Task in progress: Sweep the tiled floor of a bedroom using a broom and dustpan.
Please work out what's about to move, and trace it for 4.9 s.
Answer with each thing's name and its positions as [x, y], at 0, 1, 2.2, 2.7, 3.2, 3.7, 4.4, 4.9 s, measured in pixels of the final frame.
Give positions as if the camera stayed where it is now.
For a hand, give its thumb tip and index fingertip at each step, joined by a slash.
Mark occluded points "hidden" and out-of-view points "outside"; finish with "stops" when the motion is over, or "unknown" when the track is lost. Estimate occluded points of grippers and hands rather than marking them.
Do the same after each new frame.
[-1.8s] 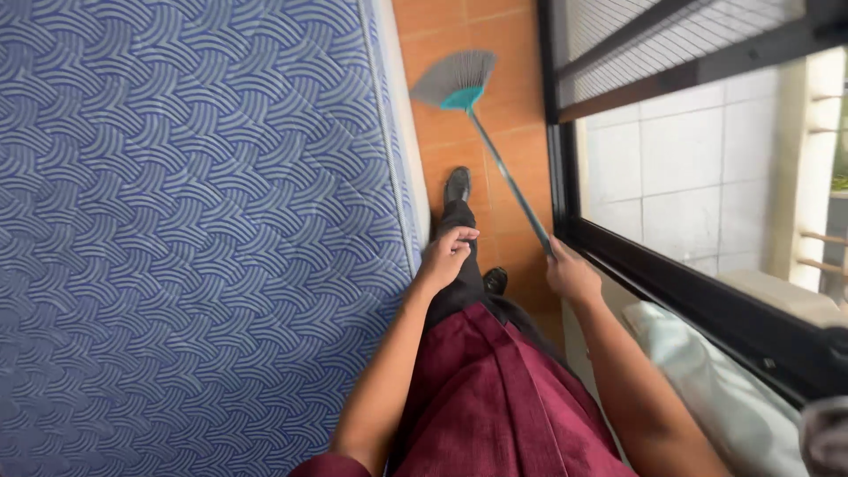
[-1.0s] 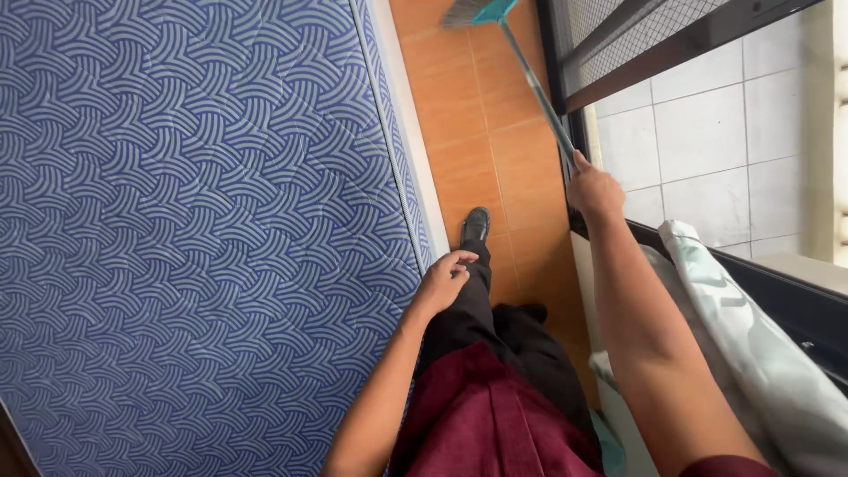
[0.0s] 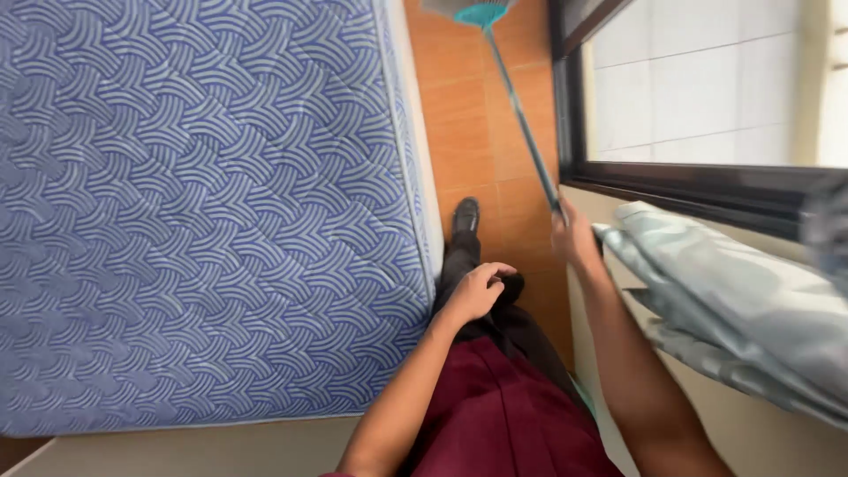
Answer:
teal broom with grey bristles: [514, 101] [552, 210] [483, 170] [570, 381] [560, 269] [576, 429] [529, 374] [555, 438]
left hand: [500, 281]/[511, 268] [525, 342]/[535, 327] [469, 351]/[471, 333] [514, 451]/[520, 431] [496, 455]/[490, 428] [517, 448]/[513, 425] outside/[495, 467] outside/[466, 459]
right hand: [554, 216]/[558, 198] [607, 322]/[615, 334] [527, 248]/[534, 258] outside [593, 354]/[594, 354] outside [556, 457]/[561, 432] outside

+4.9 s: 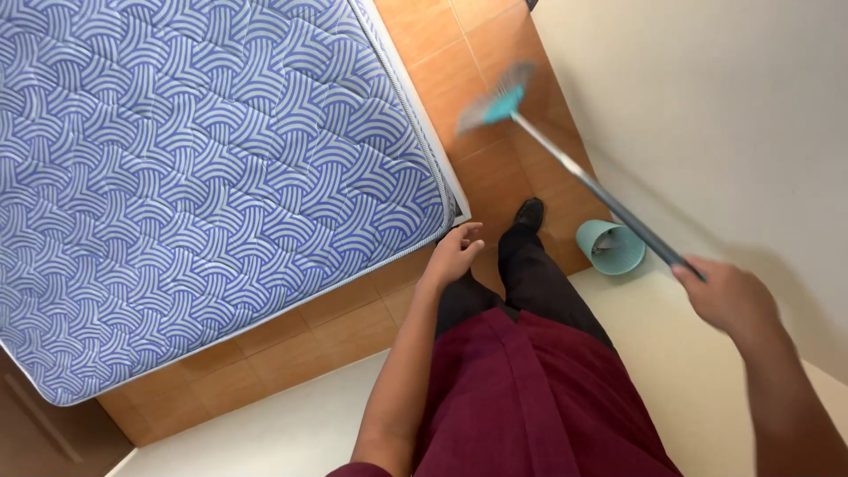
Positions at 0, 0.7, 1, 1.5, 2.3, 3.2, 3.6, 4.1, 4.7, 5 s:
teal broom with grey bristles: [570, 164] [591, 241] [570, 209] [515, 274] [524, 285] [495, 329] [469, 310] [395, 416] [496, 380] [528, 361]
light teal wastebasket: [611, 246] [611, 246] [611, 246] [611, 246] [611, 246] [611, 246] [611, 246] [611, 246] [611, 246] [624, 346]
left hand: [482, 243]/[479, 224] [478, 239]/[483, 221] [443, 262]/[455, 248] [411, 326]/[423, 315] [416, 299]/[430, 291] [414, 302]/[430, 300] [374, 345]/[389, 344] [333, 397]/[347, 399] [381, 356]/[395, 356] [405, 355]/[418, 356]
right hand: [670, 268]/[677, 257] [640, 349]/[645, 336] [608, 334]/[612, 318] [547, 368]/[552, 353] [508, 382]/[507, 382] [458, 448]/[469, 441] [418, 386]/[435, 377] outside [428, 448]/[438, 444] [467, 427]/[478, 423]

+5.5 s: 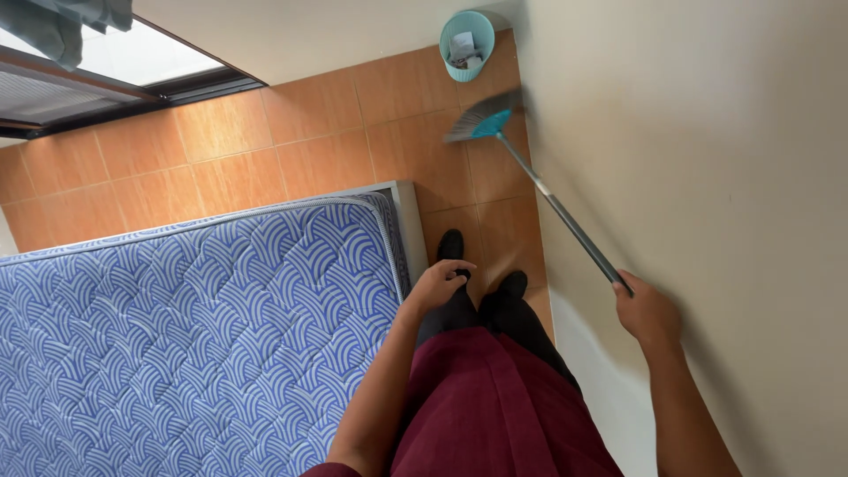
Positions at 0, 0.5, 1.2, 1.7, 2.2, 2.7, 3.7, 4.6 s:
teal broom with grey bristles: [542, 188] [512, 138] [527, 182] [514, 125] [532, 260] [522, 209] [491, 314] outside
light teal wastebasket: [466, 45] [436, 60] [370, 75] [370, 75] [370, 75] [370, 75] hidden hidden
left hand: [463, 281]/[472, 268] [463, 295]/[471, 282] [434, 291]/[444, 279] [424, 289]/[434, 278] [458, 282]/[472, 273] [453, 335]/[463, 323] outside/[485, 472] outside
right hand: [615, 283]/[620, 272] [587, 215]/[590, 202] [587, 263]/[592, 259] [548, 221]/[556, 211] [576, 384]/[579, 416] [553, 296]/[558, 279] [540, 392]/[540, 370] outside

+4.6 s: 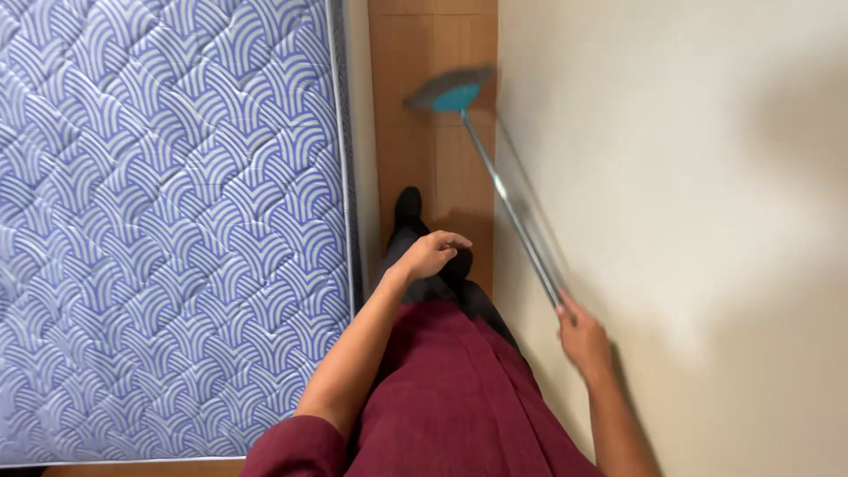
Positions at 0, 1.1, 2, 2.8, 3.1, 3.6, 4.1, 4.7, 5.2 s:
teal broom with grey bristles: [500, 187] [458, 72] [498, 332] [468, 462] [451, 412] [449, 445] [482, 447] outside outside
left hand: [452, 255]/[468, 244] [394, 206]/[410, 195] [428, 432]/[440, 419] outside outside outside outside outside outside
right hand: [559, 306]/[561, 289] [505, 183]/[509, 169] [549, 430]/[553, 408] outside outside/[494, 475] outside outside outside outside

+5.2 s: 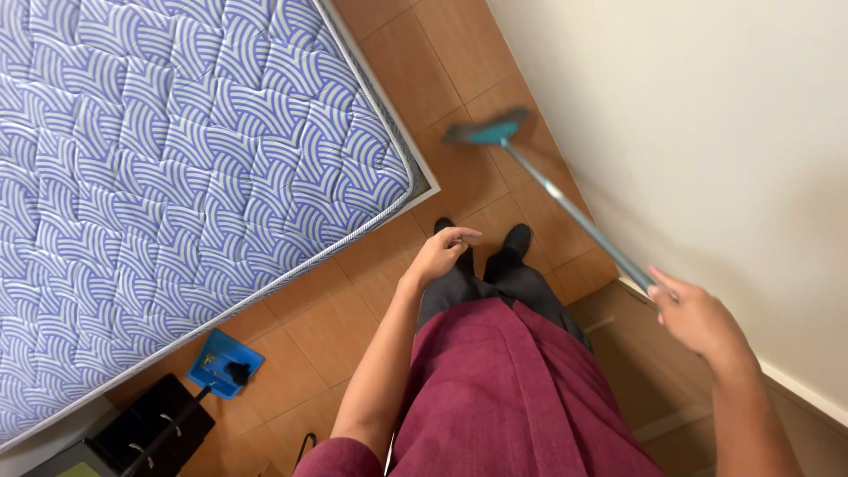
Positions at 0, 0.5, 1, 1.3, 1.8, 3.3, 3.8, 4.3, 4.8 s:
teal broom with grey bristles: [553, 191] [531, 209] [544, 153] [489, 69] [554, 199] [503, 20] [545, 211] [549, 333] [578, 306]
left hand: [464, 248]/[477, 236] [455, 246]/[471, 233] [481, 250]/[495, 235] [499, 279]/[509, 263] [463, 256]/[477, 245] [470, 113]/[485, 99] [430, 237]/[446, 230] [469, 331]/[486, 325] [464, 367]/[480, 362]
right hand: [649, 289]/[646, 269] [592, 289]/[593, 281] [646, 248]/[660, 272] [564, 133]/[558, 113] [603, 290]/[605, 274] [579, 94]/[576, 79] [575, 307]/[581, 293] [566, 432]/[570, 417] [586, 399]/[591, 384]

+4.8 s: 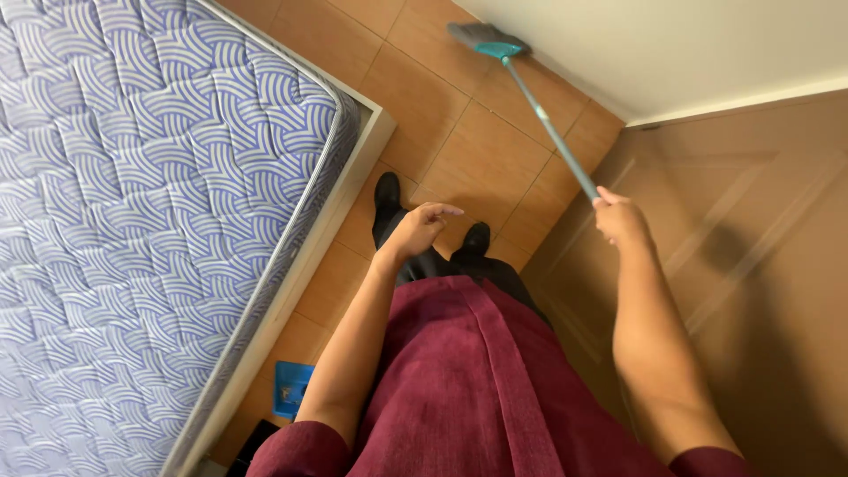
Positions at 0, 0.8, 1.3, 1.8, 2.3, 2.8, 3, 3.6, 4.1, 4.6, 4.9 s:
teal broom with grey bristles: [541, 113] [456, 268] [399, 241] [400, 341] [457, 227] [397, 404] [424, 386] [586, 166] [429, 343] [430, 362] [520, 294]
left hand: [443, 222]/[458, 211] [385, 204]/[403, 209] [313, 303]/[331, 308] [323, 313]/[340, 319] [313, 283]/[333, 289] [353, 319]/[365, 327] [363, 297]/[378, 307] [475, 79]/[485, 95] [543, 147]/[543, 166] [557, 158]/[550, 175] [584, 168]/[572, 187]
right hand: [598, 202]/[599, 187] [430, 377]/[442, 370] [388, 331]/[400, 319] [370, 458]/[383, 450] [428, 308]/[438, 299] outside outside [506, 236]/[494, 245] [355, 397]/[331, 418] [350, 398]/[328, 409] [422, 342]/[398, 350]

